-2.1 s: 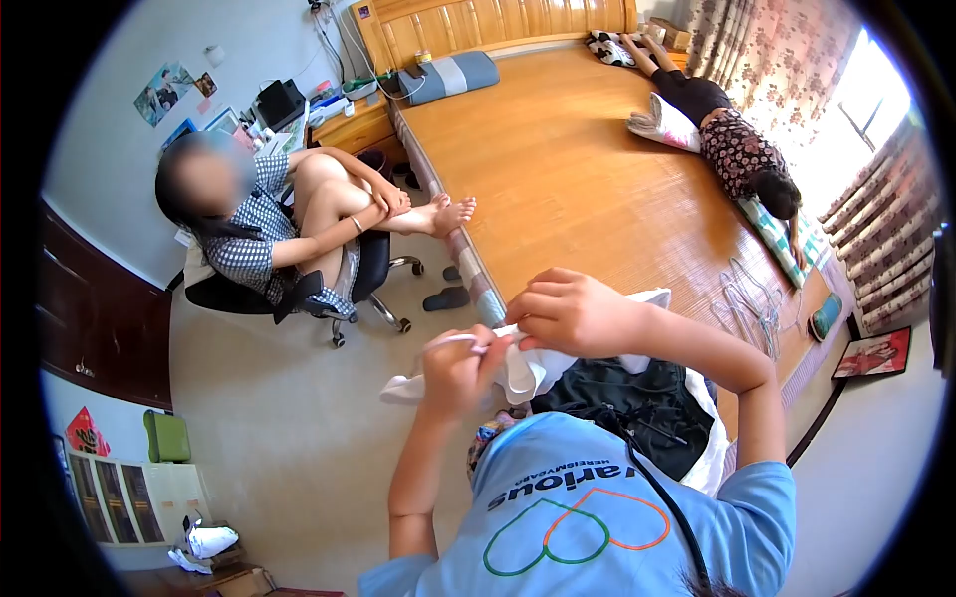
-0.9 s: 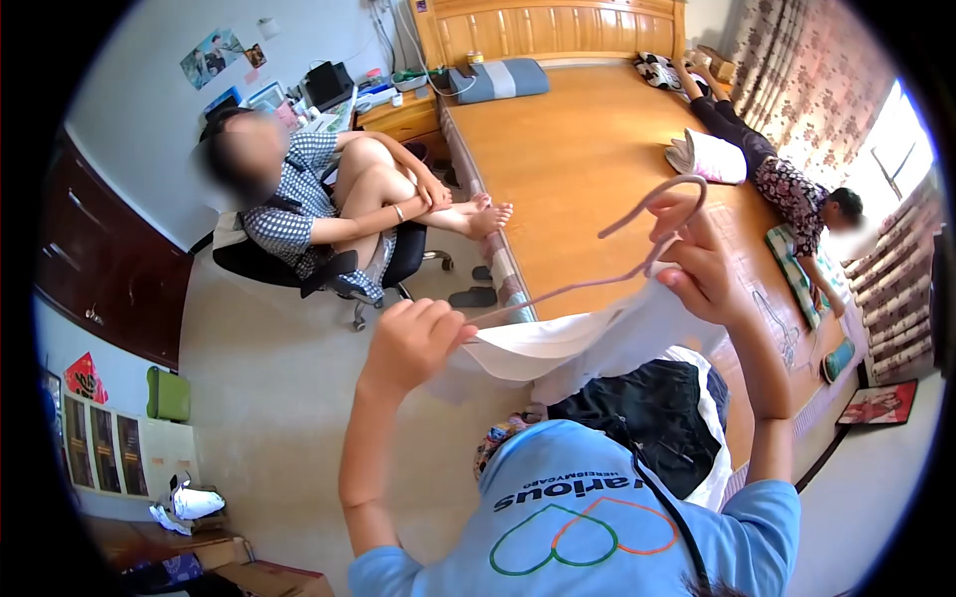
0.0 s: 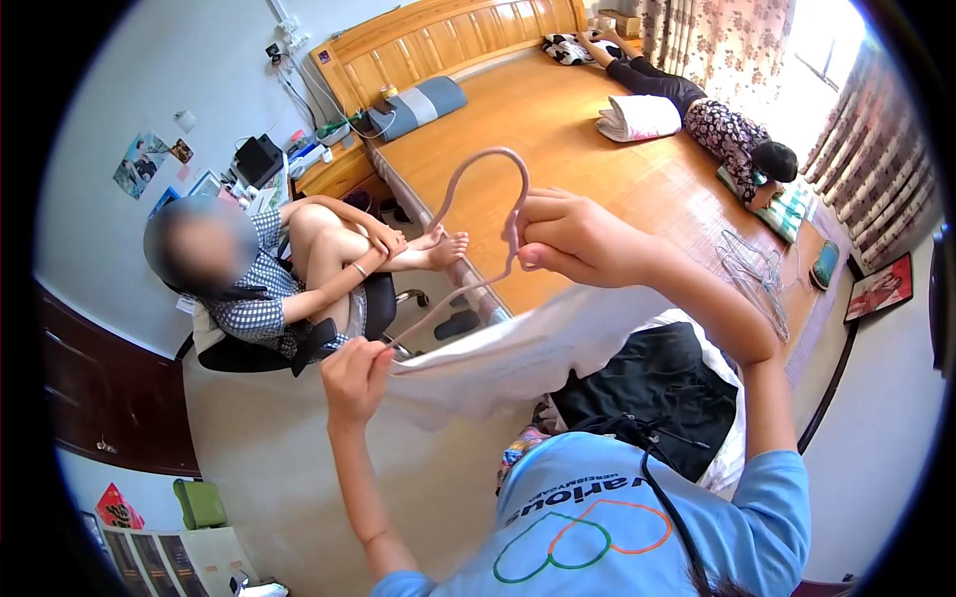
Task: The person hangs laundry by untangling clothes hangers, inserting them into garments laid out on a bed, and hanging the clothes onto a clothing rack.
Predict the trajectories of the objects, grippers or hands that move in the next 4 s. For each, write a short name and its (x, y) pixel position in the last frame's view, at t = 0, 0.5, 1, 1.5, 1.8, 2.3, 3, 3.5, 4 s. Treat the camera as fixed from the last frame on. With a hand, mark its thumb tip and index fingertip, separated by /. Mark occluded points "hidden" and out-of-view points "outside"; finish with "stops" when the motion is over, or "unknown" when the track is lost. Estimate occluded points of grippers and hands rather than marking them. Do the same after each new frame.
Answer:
white T-shirt: (515, 355) (581, 348) (551, 338) (492, 351) (533, 337) (510, 384) outside outside outside
pink clothes hanger: (500, 279) (523, 279) (499, 266) (427, 255) (441, 282) (394, 513) hidden hidden hidden
left hand: (393, 348)/(380, 353) (456, 318)/(440, 314) (407, 315)/(388, 322) (360, 300)/(346, 313) (356, 339)/(339, 337) (345, 586)/(327, 588) unknown
right hand: (523, 261)/(527, 261) (532, 264)/(550, 253) (580, 284)/(589, 262) (489, 256)/(496, 238) (457, 274)/(467, 271) (409, 488)/(420, 472) unknown

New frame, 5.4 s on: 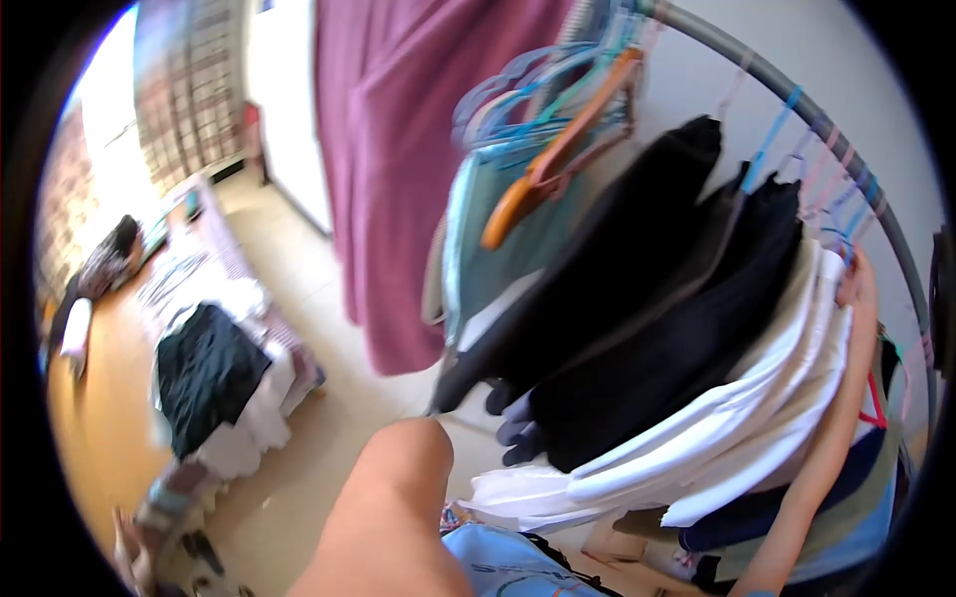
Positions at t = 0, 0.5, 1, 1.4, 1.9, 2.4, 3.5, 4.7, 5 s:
white T-shirt: (762, 455) (563, 536) stops

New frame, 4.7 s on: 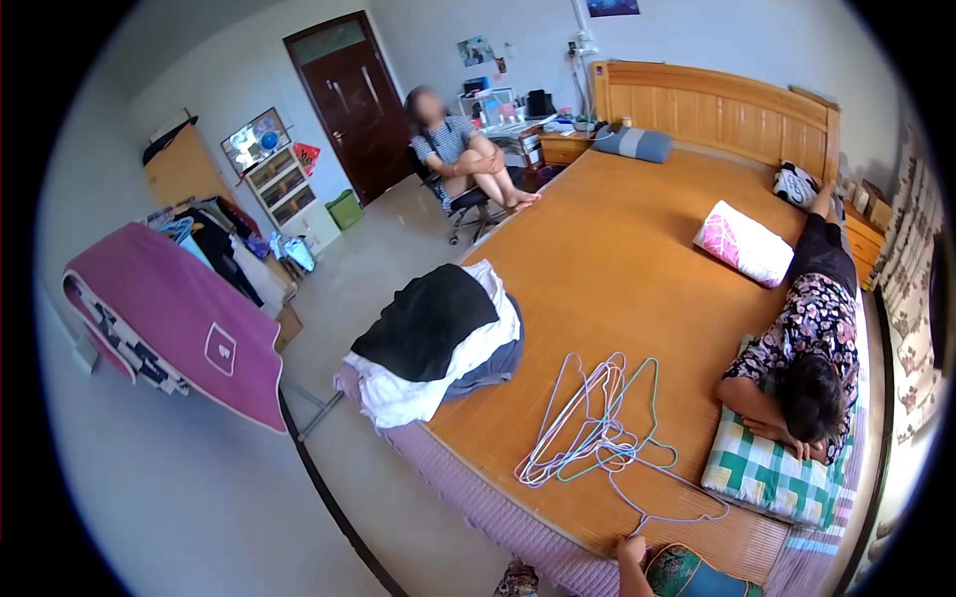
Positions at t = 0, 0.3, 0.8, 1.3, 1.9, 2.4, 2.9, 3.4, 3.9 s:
light blue wire hanger: (654, 491) (653, 490) (579, 521) (309, 397) (310, 332) (300, 295) (303, 257) (335, 218) (387, 225)

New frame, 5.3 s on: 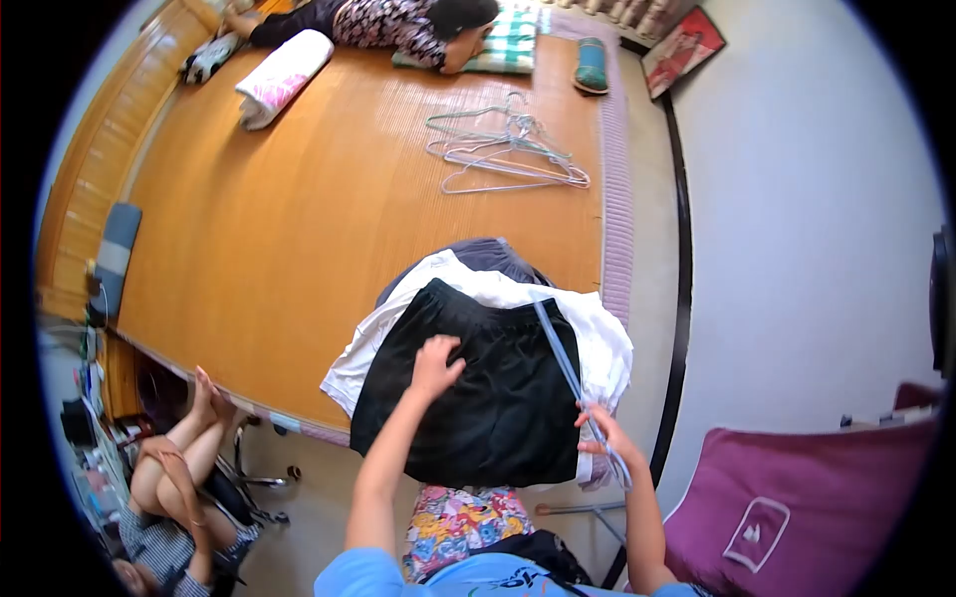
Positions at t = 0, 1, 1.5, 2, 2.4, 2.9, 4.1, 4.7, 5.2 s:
light blue wire hanger: (575, 385) (505, 428) (458, 426) (455, 514) outside outside hidden outside outside
black shorts: (478, 391) (460, 419) (453, 422) (360, 479) (349, 582) outside outside outside hidden
left hand: (461, 362)/(457, 342) (417, 436)/(406, 420) (418, 411)/(407, 410) (376, 516)/(359, 525) outside outside outside unknown
right hand: (576, 449)/(579, 426) (543, 466)/(544, 435) (486, 451)/(502, 429) (434, 534)/(439, 503) outside outside outside outside outside

